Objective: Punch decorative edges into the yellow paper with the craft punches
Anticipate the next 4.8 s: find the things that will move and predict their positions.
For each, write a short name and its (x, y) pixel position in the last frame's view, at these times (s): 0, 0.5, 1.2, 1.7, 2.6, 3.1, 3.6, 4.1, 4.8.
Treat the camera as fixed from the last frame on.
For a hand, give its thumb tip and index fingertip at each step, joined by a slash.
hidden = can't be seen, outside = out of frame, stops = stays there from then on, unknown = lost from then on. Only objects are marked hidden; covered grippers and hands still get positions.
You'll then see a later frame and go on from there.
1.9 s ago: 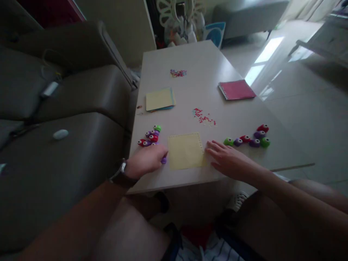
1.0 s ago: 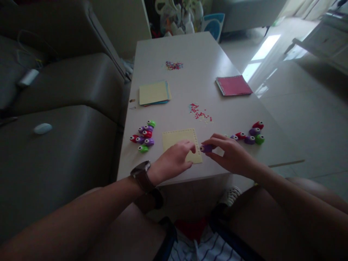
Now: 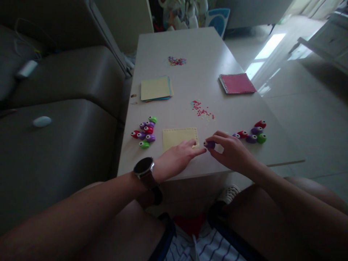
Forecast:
purple craft punch: (210, 145) (210, 145) (206, 149) (206, 150) (202, 155) (201, 156) (201, 155) (201, 155) (217, 140)
left hand: (193, 154)/(208, 151) (191, 157)/(206, 152) (189, 157)/(195, 157) (190, 158)/(195, 158) (184, 165)/(195, 164) (184, 167)/(201, 152) (183, 165)/(200, 156) (181, 165)/(198, 154) (188, 170)/(197, 160)
right hand: (211, 148)/(206, 145) (209, 147)/(205, 143) (205, 153)/(203, 150) (205, 155)/(202, 152) (200, 155)/(201, 157) (198, 155)/(201, 157) (201, 155)/(203, 155) (199, 155)/(204, 154) (217, 143)/(215, 142)

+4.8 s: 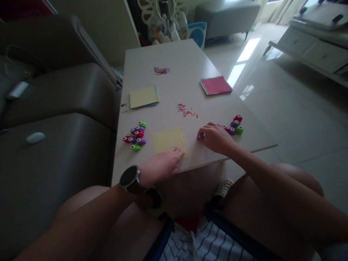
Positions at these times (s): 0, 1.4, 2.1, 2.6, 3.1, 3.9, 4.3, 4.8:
red craft punch: (127, 139) (127, 139) (127, 139) (127, 139) (127, 139) (125, 134) (183, 156) (197, 170)
left hand: (177, 166)/(185, 155) (178, 169)/(184, 157) (177, 164)/(181, 151) (168, 154)/(171, 142) (126, 138)/(125, 135) (128, 135)/(125, 133) (184, 159)/(182, 150) (197, 178)/(194, 166)
right hand: (201, 138)/(200, 138) (197, 133)/(191, 125) (198, 143)/(194, 144) (197, 144)/(194, 144) (197, 145)/(194, 147) (200, 147)/(198, 148) (205, 161)/(201, 155) (201, 174)/(197, 173)

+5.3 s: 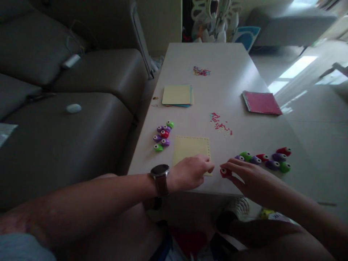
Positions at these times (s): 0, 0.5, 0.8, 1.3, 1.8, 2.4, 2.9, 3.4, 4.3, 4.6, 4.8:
red craft punch: (225, 173) (222, 169) (224, 169) (225, 171) (220, 169) (219, 167) (218, 171) (216, 172) (213, 172) stops
left hand: (201, 173)/(209, 174) (203, 174)/(210, 176) (204, 173)/(209, 176) (205, 170)/(211, 174) (202, 169)/(210, 171) (203, 168)/(210, 171) (200, 178)/(206, 177) (198, 178)/(210, 179) (191, 177)/(218, 173) (190, 178)/(216, 175) (191, 178)/(219, 177)
right hand: (232, 173)/(221, 172) (226, 171)/(218, 170) (228, 172)/(224, 172) (228, 174)/(225, 173) (221, 171)/(218, 170) (220, 171)/(219, 169) (219, 174)/(214, 172) (216, 172)/(213, 174) (210, 170)/(214, 172) stops

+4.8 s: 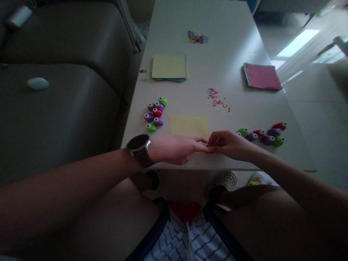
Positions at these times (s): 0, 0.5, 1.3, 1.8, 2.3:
red craft punch: (209, 150) (208, 147) (228, 137) hidden hidden
left hand: (187, 157)/(216, 153) (188, 156)/(210, 156) (188, 157)/(198, 156) (190, 157)/(198, 156) (190, 159)/(202, 155)
right hand: (208, 149)/(210, 148) (208, 149)/(209, 146) (229, 141)/(227, 140) (226, 150)/(216, 144) (224, 143)/(217, 138)

